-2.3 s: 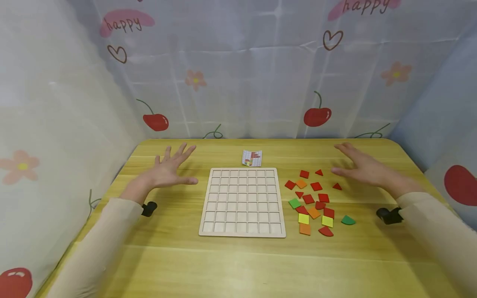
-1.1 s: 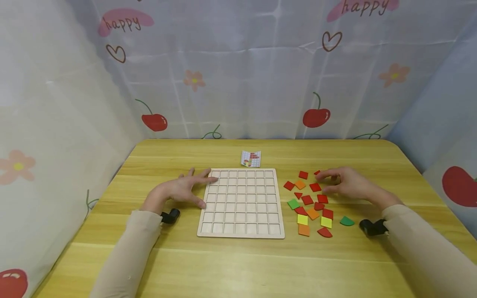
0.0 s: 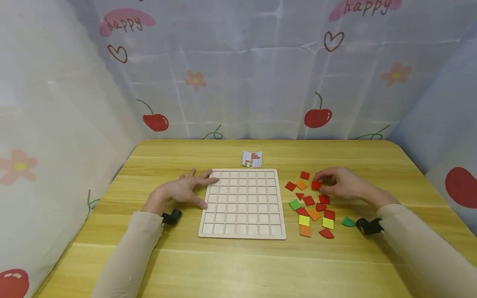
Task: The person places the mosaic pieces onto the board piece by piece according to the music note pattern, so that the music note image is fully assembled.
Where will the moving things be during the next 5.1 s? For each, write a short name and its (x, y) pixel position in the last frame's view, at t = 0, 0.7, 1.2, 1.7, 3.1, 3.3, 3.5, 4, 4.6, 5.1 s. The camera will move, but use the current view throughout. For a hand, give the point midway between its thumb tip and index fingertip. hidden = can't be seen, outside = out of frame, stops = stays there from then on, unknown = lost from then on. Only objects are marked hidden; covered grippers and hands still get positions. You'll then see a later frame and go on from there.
red square tile: (316, 185) (290, 169) (259, 166) (244, 169) (243, 174) stops
right hand: (318, 186) (293, 170) (262, 166) (246, 169) (255, 169) (262, 168) (275, 168) (306, 173) (335, 178) (339, 188)

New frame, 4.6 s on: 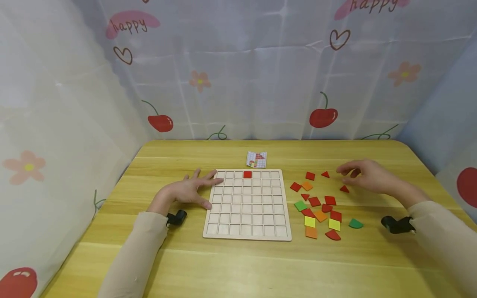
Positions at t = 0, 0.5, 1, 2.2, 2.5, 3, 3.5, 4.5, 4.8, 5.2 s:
red triangle tile: (344, 190) (344, 190) (343, 189) (336, 180) (328, 178) (307, 174) (282, 169) (253, 174) stops
right hand: (341, 178) (345, 189) (341, 190) (336, 182) (328, 178) (308, 175) (283, 169) (255, 174) stops

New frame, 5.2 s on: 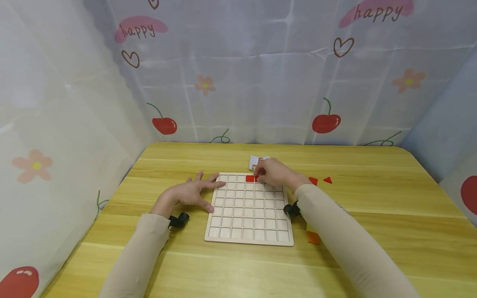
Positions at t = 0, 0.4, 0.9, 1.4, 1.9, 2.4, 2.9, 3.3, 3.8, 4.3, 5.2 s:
red square tile: (313, 180) (313, 180) (313, 180) (313, 180) (313, 181) (310, 177) (286, 170) (264, 173) (252, 180) (249, 185) (249, 187)
right hand: (258, 179) (264, 176) (293, 179) (310, 180) (313, 182) (310, 179) (286, 172) (265, 174) (252, 182) stops

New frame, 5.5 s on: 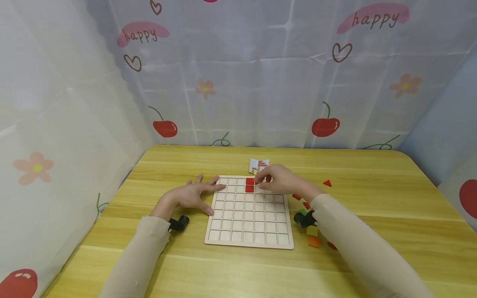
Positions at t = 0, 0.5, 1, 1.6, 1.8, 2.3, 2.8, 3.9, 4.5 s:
red square tile: (333, 209) (333, 209) (333, 209) (333, 209) (333, 209) (333, 209) (332, 209) (311, 189) (280, 180)
right hand: (259, 185) (288, 186) (315, 197) (332, 205) (333, 206) (336, 210) (336, 211) (317, 191) (284, 182)

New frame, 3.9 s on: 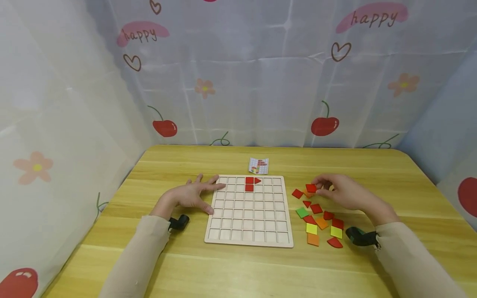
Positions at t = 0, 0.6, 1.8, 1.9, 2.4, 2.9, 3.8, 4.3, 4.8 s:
red square tile: (311, 188) (279, 179) (258, 188) stops
right hand: (316, 190) (284, 181) (262, 188) (261, 188) (272, 184) (307, 177) (329, 182) stops

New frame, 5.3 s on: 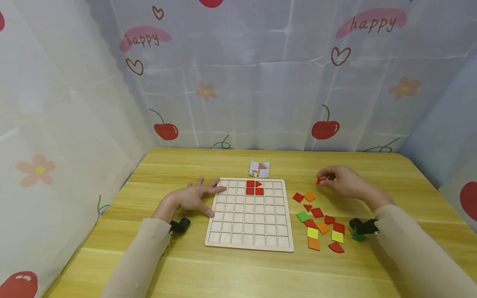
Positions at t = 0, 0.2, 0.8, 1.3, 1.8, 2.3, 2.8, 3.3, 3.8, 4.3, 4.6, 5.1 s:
red triangle tile: (319, 180) (312, 180) (283, 184) (267, 191) stops
right hand: (320, 181) (312, 181) (284, 184) (268, 191) (268, 190) (270, 189) (288, 191) (309, 202) (316, 212) (322, 211) stops

